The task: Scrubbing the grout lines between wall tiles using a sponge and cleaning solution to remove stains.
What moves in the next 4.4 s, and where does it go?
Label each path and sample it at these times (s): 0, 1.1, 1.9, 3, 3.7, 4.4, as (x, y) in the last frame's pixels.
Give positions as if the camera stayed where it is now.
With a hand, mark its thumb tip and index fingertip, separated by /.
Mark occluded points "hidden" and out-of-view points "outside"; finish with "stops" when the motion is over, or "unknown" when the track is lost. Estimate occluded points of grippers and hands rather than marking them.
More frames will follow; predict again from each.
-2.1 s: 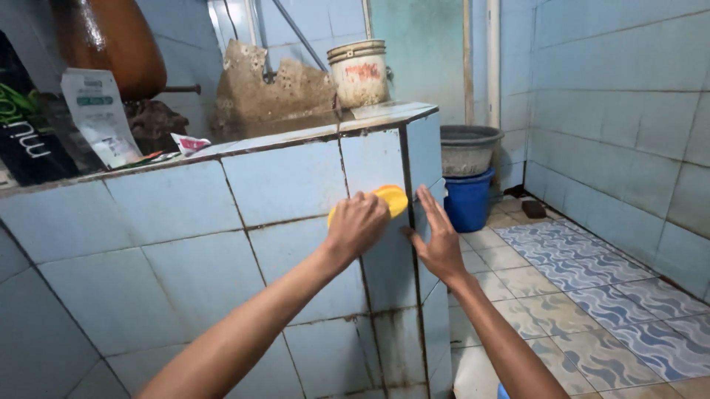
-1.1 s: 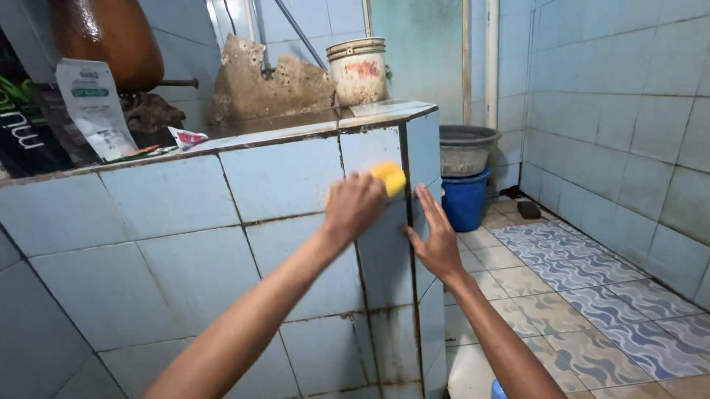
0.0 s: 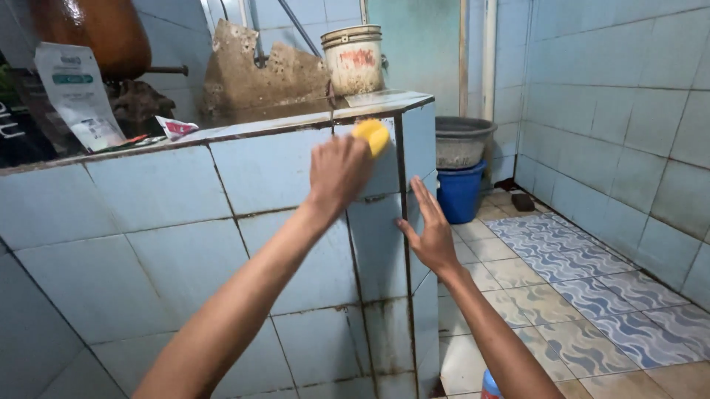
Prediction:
yellow scrub brush: (359, 143) (366, 194) (370, 183) (371, 146) (374, 147) (363, 175)
left hand: (361, 157)/(358, 158) (367, 206)/(366, 204) (374, 191)/(371, 192) (370, 158)/(367, 155) (376, 159)/(372, 159) (363, 189)/(359, 183)

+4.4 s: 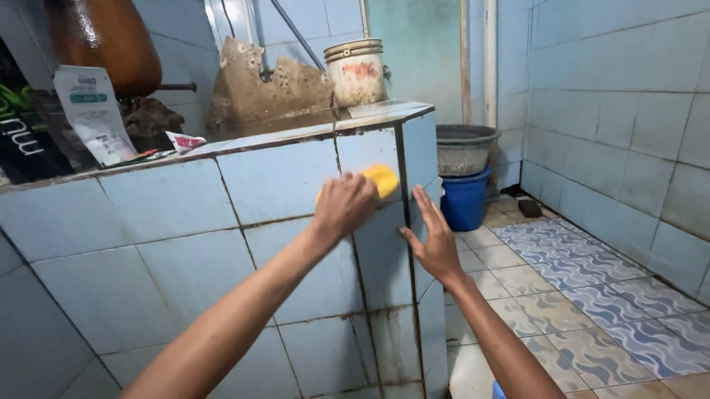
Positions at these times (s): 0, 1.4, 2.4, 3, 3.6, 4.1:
yellow scrub brush: (367, 185) (358, 236) (360, 218) (386, 221) (347, 236) (346, 228)
left hand: (368, 199)/(363, 193) (357, 249)/(354, 247) (361, 230)/(357, 227) (388, 233)/(384, 229) (347, 252)/(345, 244) (342, 242)/(340, 236)

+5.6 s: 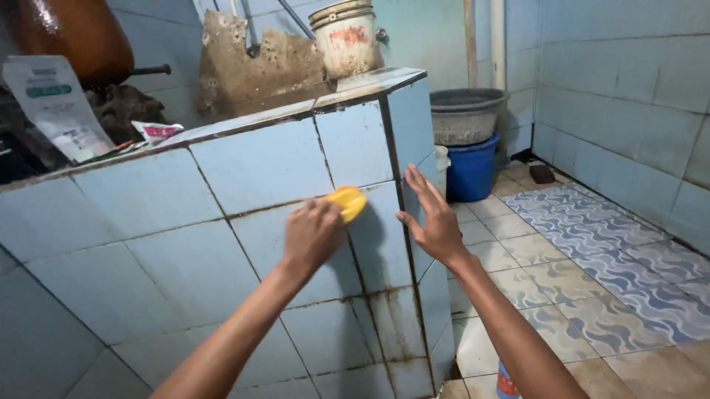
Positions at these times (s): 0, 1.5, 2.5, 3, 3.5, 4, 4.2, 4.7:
yellow scrub brush: (338, 208) (349, 199) (366, 194) (371, 196) (359, 203) (356, 203) (303, 219) (324, 214)
left hand: (339, 225)/(335, 218) (348, 211)/(346, 205) (368, 208)/(365, 200) (373, 212)/(371, 205) (359, 215)/(356, 210) (356, 218)/(354, 209) (301, 235)/(298, 229) (322, 230)/(318, 224)

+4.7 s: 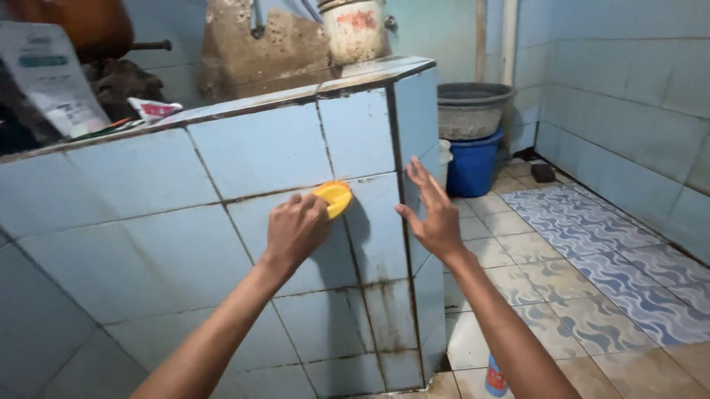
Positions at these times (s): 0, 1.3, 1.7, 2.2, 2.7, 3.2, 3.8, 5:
yellow scrub brush: (325, 204) (354, 190) (359, 187) (359, 185) (370, 186) (367, 187) (345, 201) (327, 202)
left hand: (322, 220)/(318, 213) (353, 205)/(351, 199) (357, 202)/(355, 197) (356, 201)/(355, 194) (369, 201)/(366, 196) (365, 199)/(362, 197) (344, 216)/(341, 210) (328, 217)/(324, 210)

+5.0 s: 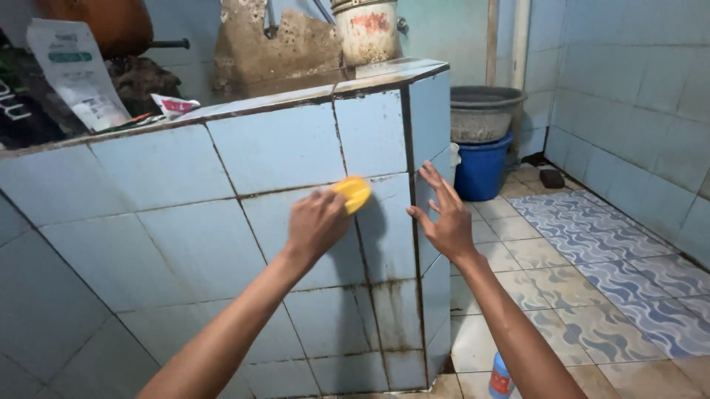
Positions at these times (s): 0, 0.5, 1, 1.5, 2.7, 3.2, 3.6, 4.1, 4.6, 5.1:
yellow scrub brush: (342, 199) (359, 192) (361, 189) (375, 188) (340, 214) (332, 211) (343, 212) (340, 214) (327, 218) (333, 215)
left hand: (342, 215)/(339, 207) (360, 206)/(355, 201) (363, 206)/(357, 197) (373, 201)/(370, 196) (338, 229)/(337, 222) (330, 227)/(327, 220) (343, 228)/(339, 222) (339, 230)/(335, 223) (327, 234)/(324, 227) (331, 230)/(327, 224)

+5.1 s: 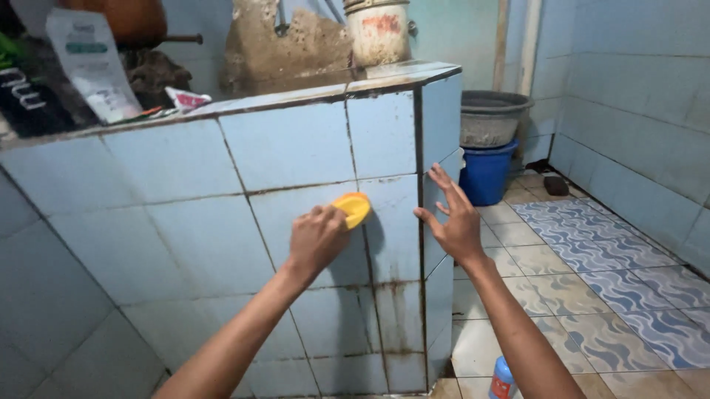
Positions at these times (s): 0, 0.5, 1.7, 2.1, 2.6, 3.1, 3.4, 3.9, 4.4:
yellow scrub brush: (343, 214) (353, 217) (386, 187) (366, 181) (366, 171) (375, 180) (384, 254) (402, 261) (397, 240)
left hand: (341, 229)/(337, 223) (350, 232)/(348, 227) (384, 202)/(380, 197) (362, 197)/(359, 193) (366, 182)/(358, 183) (371, 194)/(368, 192) (386, 268)/(383, 261) (416, 250)/(404, 268) (402, 244)/(399, 229)
right hand: (413, 209)/(427, 172) (414, 208)/(426, 172) (413, 210)/(425, 174) (412, 209)/(425, 173) (413, 208)/(426, 173) (412, 210)/(424, 173) (410, 208)/(422, 172) (413, 224)/(408, 231) (381, 224)/(403, 228)

